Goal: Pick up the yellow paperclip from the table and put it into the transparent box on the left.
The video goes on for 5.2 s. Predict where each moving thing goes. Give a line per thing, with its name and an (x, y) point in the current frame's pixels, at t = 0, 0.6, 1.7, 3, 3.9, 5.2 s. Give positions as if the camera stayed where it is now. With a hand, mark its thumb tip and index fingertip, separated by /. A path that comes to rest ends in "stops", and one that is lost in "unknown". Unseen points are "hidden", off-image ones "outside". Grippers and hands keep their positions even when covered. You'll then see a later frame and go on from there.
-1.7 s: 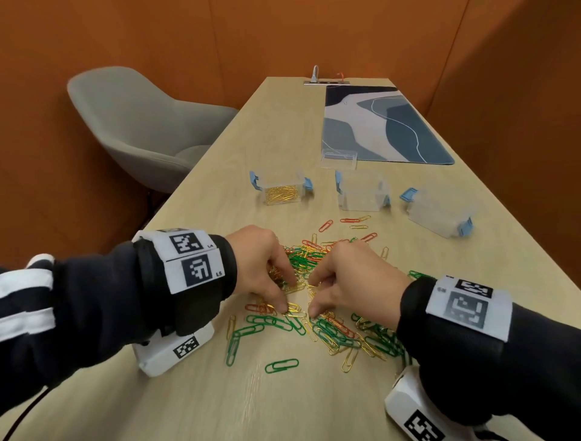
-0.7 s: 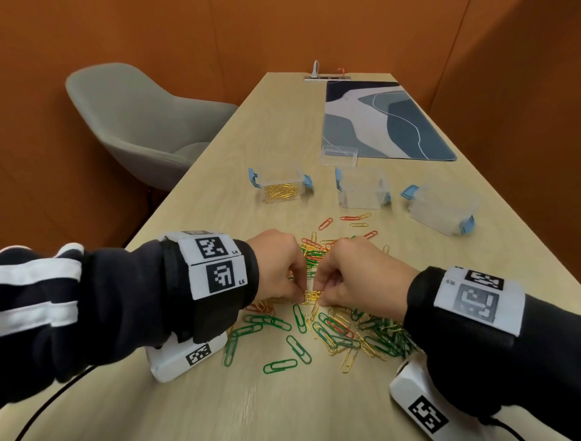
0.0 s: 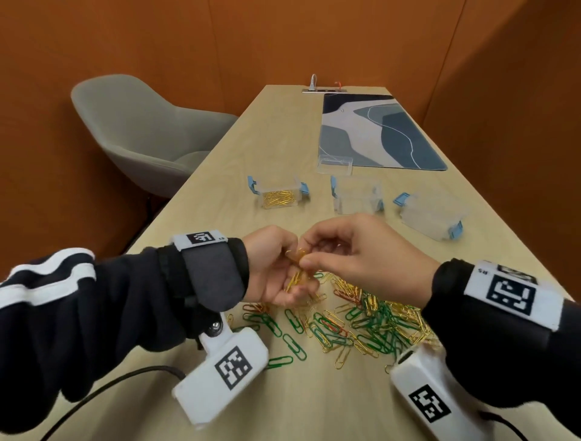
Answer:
pile of mixed coloured paperclips: (336, 314) (323, 306) (320, 309) (337, 310) (339, 309) (353, 307)
bunch of yellow paperclips: (295, 271) hidden hidden (282, 270) (292, 260) hidden
left hand: (302, 259)/(316, 268) (292, 271)/(304, 287) (307, 307)/(307, 296) (299, 262)/(293, 263) (317, 257)/(311, 257) (351, 295)/(345, 279)
right hand: (299, 262)/(295, 260) (337, 342)/(333, 319) (307, 316)/(298, 309) (364, 344)/(345, 311) (339, 291)/(311, 270) (359, 310)/(339, 277)

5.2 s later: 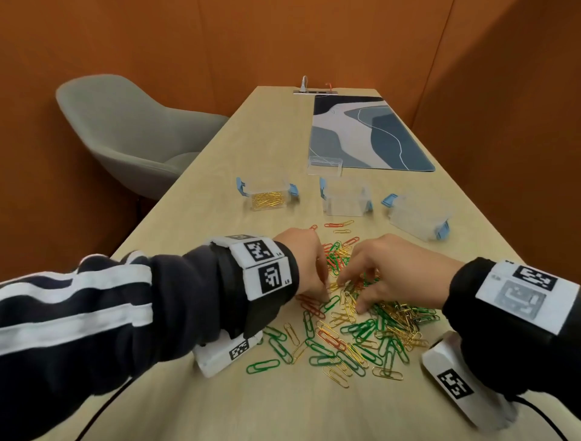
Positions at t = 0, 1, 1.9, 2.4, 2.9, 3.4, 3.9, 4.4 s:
pile of mixed coloured paperclips: (340, 309) (337, 314) (323, 298) (322, 302) (330, 311) stops
left hand: (339, 297)/(333, 281) (308, 262)/(302, 265) (284, 136)/(286, 163) (282, 297)/(290, 268) (346, 290)/(346, 281) (316, 256)/(319, 249) (326, 278)/(327, 278) (328, 303)/(325, 294)
right hand: (346, 312)/(327, 279) (332, 264)/(339, 269) (387, 323)/(382, 292) (365, 323)/(362, 311) (347, 313)/(347, 296) (354, 302)/(357, 301) (352, 300)/(348, 285) (355, 314)/(359, 310)

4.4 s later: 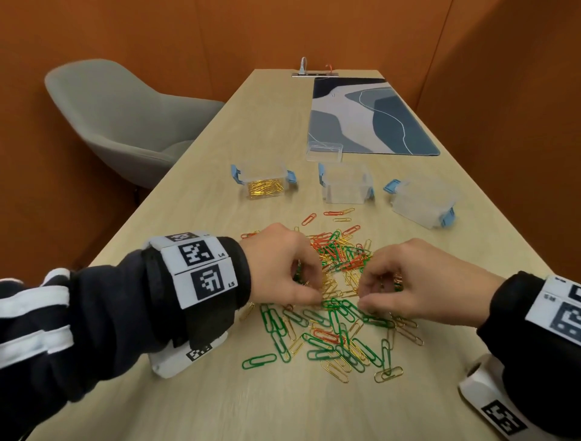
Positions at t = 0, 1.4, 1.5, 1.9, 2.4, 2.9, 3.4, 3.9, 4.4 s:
pile of mixed coloured paperclips: (330, 298) (332, 311) (332, 311) (325, 294) (306, 294) (300, 296) (300, 296) (303, 296) (322, 302)
bunch of yellow paperclips: hidden (310, 274) (305, 261) hidden hidden hidden hidden hidden (285, 264)
left hand: (327, 295)/(324, 285) (328, 241)/(331, 265) (327, 235)/(326, 257) (300, 279)/(293, 261) (272, 269)/(274, 254) (284, 270)/(282, 256) (296, 277)/(303, 260) (288, 246)/(283, 255) (301, 242)/(314, 259)
right hand: (355, 305)/(359, 302) (315, 258)/(310, 252) (320, 250)/(313, 244) (351, 268)/(338, 258) (320, 265)/(310, 265) (308, 267)/(309, 263) (300, 286)/(301, 264) (311, 276)/(312, 281) (312, 242)/(308, 245)

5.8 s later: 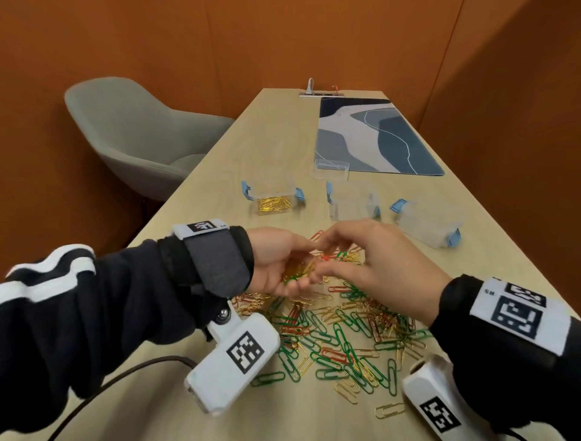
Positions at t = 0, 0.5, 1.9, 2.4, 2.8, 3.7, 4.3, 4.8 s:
pile of mixed coloured paperclips: (331, 323) (329, 313) (329, 337) (329, 337) (325, 317) (325, 317) (337, 315) (337, 315)
bunch of yellow paperclips: (298, 271) hidden (311, 294) (280, 266) hidden hidden hidden (311, 286)
left hand: (323, 249)/(325, 270) (329, 283)/(337, 275) (320, 252)/(342, 278) (309, 251)/(293, 262) (315, 273)/(311, 271) (314, 287)/(315, 268) (317, 274)/(309, 286) (331, 263)/(335, 287)
right hand: (309, 271)/(310, 253) (339, 315)/(332, 282) (295, 312)/(290, 302) (359, 286)/(358, 288) (308, 312)/(297, 277) (326, 285)/(333, 291) (343, 272)/(351, 279) (309, 272)/(310, 260)

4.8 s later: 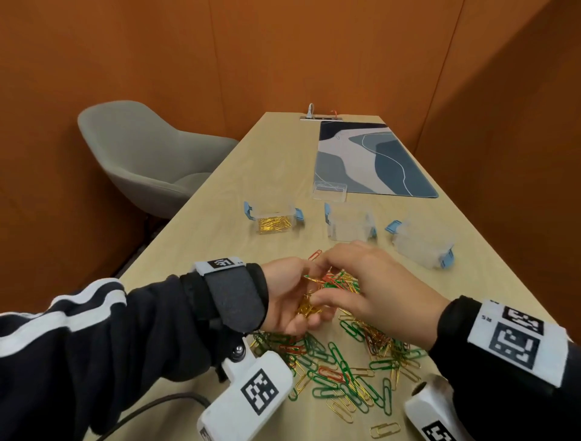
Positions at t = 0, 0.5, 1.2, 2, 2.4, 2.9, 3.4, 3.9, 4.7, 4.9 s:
pile of mixed coloured paperclips: (336, 350) (336, 350) (333, 322) (334, 339) (338, 333) (335, 331) (336, 336) stops
bunch of yellow paperclips: (309, 305) (266, 188) (275, 226) stops
bunch of yellow paperclips: hidden hidden hidden (342, 408) (342, 408) (342, 408) (340, 407) (326, 397) (321, 374) (291, 362)
left hand: (328, 282)/(332, 305) (274, 175)/(282, 186) (283, 292)/(291, 289) (313, 299)/(320, 300) (346, 375)/(360, 364) (331, 399)/(337, 388) (340, 402)/(339, 398) (326, 372)/(329, 373) (314, 378)/(332, 372) (291, 367)/(306, 357)
right hand: (307, 290)/(307, 279) (368, 303)/(369, 306) (375, 328)/(361, 314) (365, 317)/(365, 320) (368, 313)/(367, 305) (359, 388)/(352, 373) (349, 397)/(344, 380) (344, 379)/(352, 374) (391, 411)/(372, 411) (380, 435)/(368, 424)

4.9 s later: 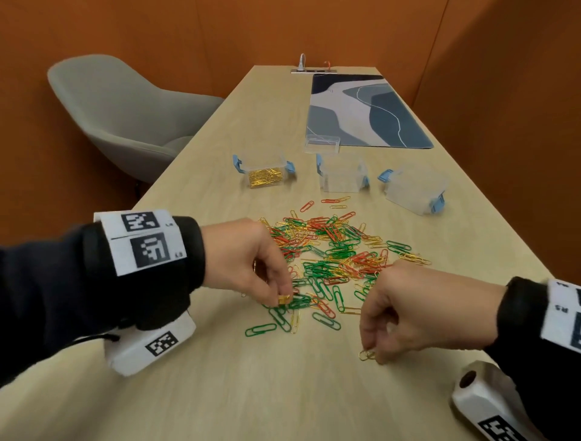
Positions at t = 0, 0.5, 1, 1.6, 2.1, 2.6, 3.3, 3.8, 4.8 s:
pile of mixed coloured paperclips: (327, 268) (327, 268) (327, 268) (327, 268) (332, 270) (321, 269) (322, 273) (320, 276) (337, 283)
bunch of yellow paperclips: (283, 298) (297, 318) (304, 286) (312, 243) hidden hidden hidden hidden (313, 250)
left hand: (283, 303)/(298, 295) (300, 316)/(314, 315) (294, 314)/(300, 311) (319, 231)/(332, 242) (328, 269)/(327, 261) (317, 286)/(318, 268) (326, 279)/(325, 265) (321, 259)/(317, 254) (333, 233)/(335, 246)
right hand: (367, 356)/(356, 348) (372, 354)/(374, 357) (384, 293)/(386, 296) (329, 244)/(322, 233) (346, 274)/(347, 277) (356, 306)/(358, 304) (351, 305)/(351, 289) (339, 270)/(337, 271) (321, 248)/(322, 238)

